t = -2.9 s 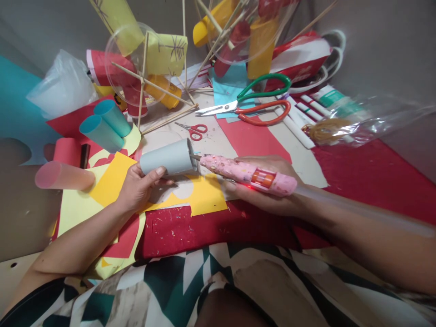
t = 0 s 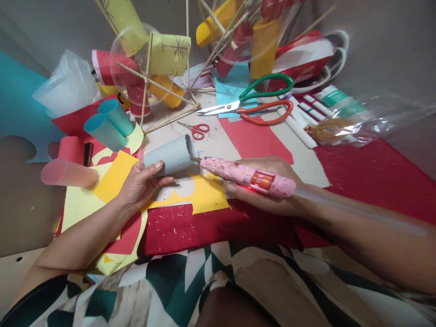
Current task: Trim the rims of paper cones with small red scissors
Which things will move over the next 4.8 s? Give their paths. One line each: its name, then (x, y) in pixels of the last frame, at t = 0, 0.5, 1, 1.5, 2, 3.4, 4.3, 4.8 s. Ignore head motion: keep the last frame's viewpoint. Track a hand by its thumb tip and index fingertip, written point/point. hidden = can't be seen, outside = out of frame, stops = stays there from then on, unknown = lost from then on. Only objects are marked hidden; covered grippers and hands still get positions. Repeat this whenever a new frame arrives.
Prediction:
left hand: (165, 164)/(164, 158) (164, 162)/(163, 159) (162, 161)/(157, 158) (160, 160)/(158, 155) (158, 159)/(155, 156) (158, 161)/(156, 157) (156, 157)/(156, 151) (153, 156)/(153, 150)
right hand: (224, 184)/(212, 179) (223, 186)/(213, 181) (222, 187)/(215, 183) (222, 186)/(218, 185) (223, 184)/(217, 182) (222, 190)/(229, 194) (224, 184)/(228, 190) (224, 184)/(217, 177)

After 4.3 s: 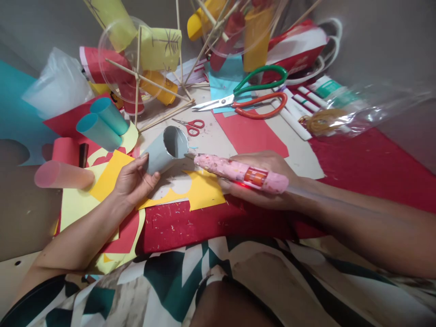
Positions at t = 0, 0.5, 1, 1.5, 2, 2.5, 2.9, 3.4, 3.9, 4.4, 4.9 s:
grey paper tube: (165, 150) (164, 149) (154, 156) (157, 182) (214, 174) (263, 128) (250, 136) (209, 162) (201, 167) (201, 169) (199, 161)
pink hot glue gun: (242, 172) (241, 168) (244, 142) (254, 149) (266, 149) stops
yellow paper scrap with round cutouts: (203, 191) (203, 191) (203, 191) (203, 191) (203, 191) (203, 191) (199, 176) (189, 182) (190, 184) (196, 184) (196, 184)
left hand: (151, 156)/(150, 150) (148, 155)/(147, 148) (144, 164)/(141, 157) (149, 211)/(149, 204) (216, 212)/(214, 219) (199, 226)/(196, 226) (196, 200)/(197, 203) (173, 181)/(177, 185) (170, 170)/(173, 174) (173, 163)/(181, 156) (180, 157)/(186, 120)
right hand: (218, 180)/(223, 186) (218, 180)/(211, 173) (229, 156)/(240, 155) (258, 160)/(269, 145) (251, 210)/(219, 178) (287, 146)/(304, 151) (277, 150)/(283, 152) (228, 177)/(229, 183) (218, 181)/(214, 186) (212, 183)/(212, 188) (248, 157)/(234, 138)

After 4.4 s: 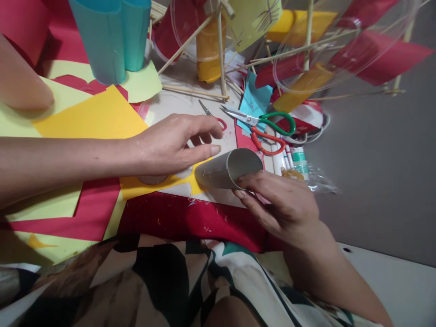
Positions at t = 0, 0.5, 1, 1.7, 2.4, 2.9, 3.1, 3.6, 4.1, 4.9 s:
grey paper tube: (228, 170) (244, 163) (244, 163) (251, 163) (243, 161) (241, 161) (250, 166) (242, 165) (260, 173) (224, 168)
left hand: (216, 150)/(221, 147) (266, 154)/(293, 113) (276, 193)/(362, 149) (241, 184)/(293, 154) (237, 169)/(234, 183) (236, 168)/(224, 174) (245, 178)/(234, 189) (235, 187)/(224, 186) (212, 179)/(212, 171) (186, 180)/(182, 177)
right hand: (238, 191)/(238, 196) (313, 188)/(341, 168) (306, 173)/(295, 173) (233, 193)/(226, 193) (229, 196)/(233, 203) (230, 196)/(228, 203) (232, 196)/(226, 203) (233, 196)/(225, 198) (282, 210)/(266, 183) (230, 186)/(240, 195)

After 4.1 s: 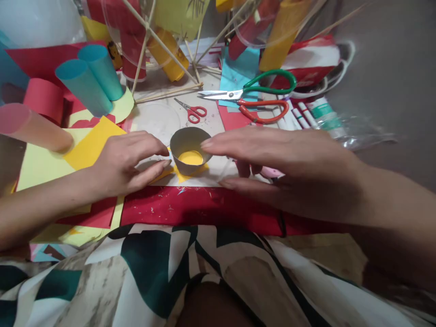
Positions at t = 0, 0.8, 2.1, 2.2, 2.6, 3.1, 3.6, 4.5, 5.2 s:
grey paper tube: (190, 151) (190, 155) (198, 153) (199, 153) (198, 152) (193, 157) (193, 157) (180, 165) (182, 161)
yellow paper scrap with round cutouts: (185, 170) (185, 170) (185, 170) (185, 170) (185, 170) (185, 170) (185, 170) (180, 168) (171, 166)
left hand: (166, 166)/(167, 160) (169, 173)/(168, 172) (199, 170)/(242, 145) (193, 169)/(241, 152) (187, 166)/(235, 151) (235, 164)/(273, 94) (164, 178)/(164, 171) (165, 177)/(166, 174) (162, 181)/(161, 184)
right hand: (222, 177)/(197, 158) (202, 169)/(212, 175) (229, 164)/(219, 160) (224, 175)/(220, 176) (219, 182)/(221, 185) (223, 188)/(216, 181) (204, 177)/(177, 123) (172, 175)/(152, 124) (200, 135)/(198, 113)

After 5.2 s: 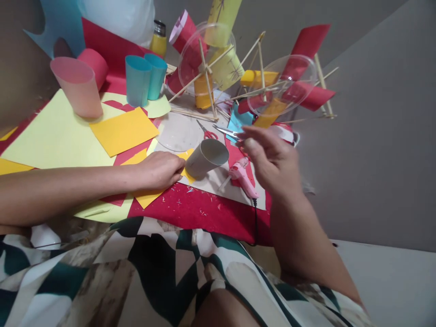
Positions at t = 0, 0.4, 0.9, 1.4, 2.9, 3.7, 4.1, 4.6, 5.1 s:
grey paper tube: (206, 159) (206, 159) (206, 166) (200, 165) (218, 175) (254, 156) (216, 152) (213, 171) (204, 179)
yellow paper scrap with round cutouts: (187, 165) (183, 169) (183, 172) (176, 170) (173, 192) (207, 140) (197, 121) (199, 131) (201, 138)
left hand: (181, 174)/(176, 176) (179, 174)/(177, 180) (182, 188)/(176, 188) (172, 184)/(168, 188) (187, 160)/(172, 169) (206, 161)/(217, 159) (184, 140)/(193, 143) (183, 155)/(196, 151) (175, 161)/(189, 157)
right hand: (244, 142)/(239, 130) (216, 151)/(210, 154) (203, 161)/(201, 159) (200, 162)/(198, 160) (202, 166)/(191, 164) (222, 167)/(223, 173) (338, 166)/(317, 160) (220, 199)/(209, 195) (216, 193)/(223, 221)

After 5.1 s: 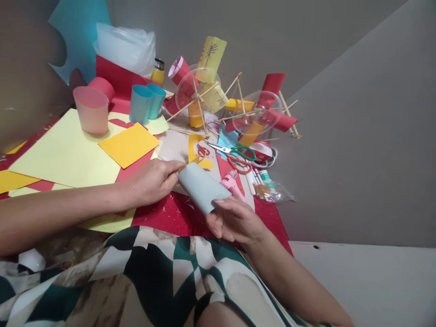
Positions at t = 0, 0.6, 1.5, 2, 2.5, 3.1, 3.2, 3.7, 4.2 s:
grey paper tube: (203, 188) (199, 194) (200, 194) (192, 198) (195, 199) (193, 199) (196, 197) (207, 199) (233, 196)
yellow paper scrap with round cutouts: (197, 153) (196, 154) (198, 155) (197, 161) (203, 161) (199, 161) (195, 160) (198, 158) (213, 159)
left hand: (177, 173)/(189, 169) (179, 177)/(188, 181) (186, 170)/(187, 169) (183, 157)/(198, 164) (185, 152)/(201, 162) (182, 150)/(194, 159) (179, 141)/(194, 150) (192, 144)/(202, 151) (212, 159)/(208, 159)
right hand: (214, 200)/(221, 225) (212, 194)/(203, 227) (211, 202)/(209, 227) (204, 210)/(208, 243) (207, 207)/(210, 242) (206, 207)/(211, 241) (210, 207)/(214, 238) (223, 212)/(222, 238) (239, 216)/(227, 218)

